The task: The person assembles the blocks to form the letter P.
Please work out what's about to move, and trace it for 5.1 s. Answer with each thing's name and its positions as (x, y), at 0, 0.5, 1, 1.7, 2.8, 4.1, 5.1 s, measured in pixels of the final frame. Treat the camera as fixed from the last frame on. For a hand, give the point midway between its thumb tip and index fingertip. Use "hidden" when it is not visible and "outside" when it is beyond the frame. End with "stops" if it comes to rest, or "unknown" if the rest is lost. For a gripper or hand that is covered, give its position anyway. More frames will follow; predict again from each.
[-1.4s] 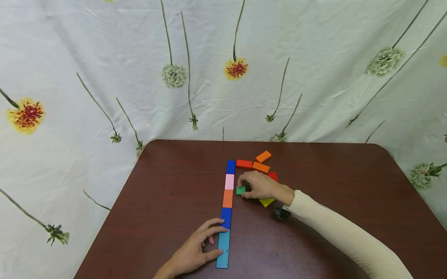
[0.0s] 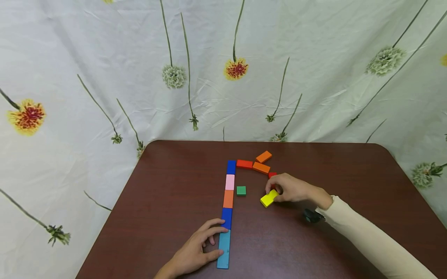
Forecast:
right hand: (262, 197) (261, 200) (261, 198) (255, 197) (257, 196) (258, 169) (261, 158)

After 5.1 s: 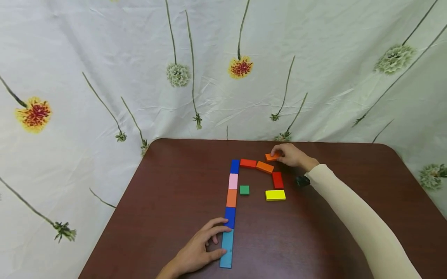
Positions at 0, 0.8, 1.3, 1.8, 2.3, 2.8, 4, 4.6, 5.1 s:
orange rectangular block: (273, 157) (280, 157) (273, 160) (265, 173) (259, 184) (259, 187) (256, 193) stops
right hand: (265, 158) (268, 155) (261, 161) (253, 172) (247, 183) (246, 187) (243, 192) (244, 193) (240, 192)

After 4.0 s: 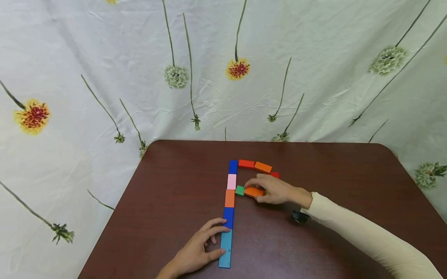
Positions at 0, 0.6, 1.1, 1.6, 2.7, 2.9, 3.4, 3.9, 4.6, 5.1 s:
right hand: (241, 193) (242, 193) (238, 193) (235, 192) (238, 193) (240, 192) (258, 194) (261, 197) (244, 192) (222, 193)

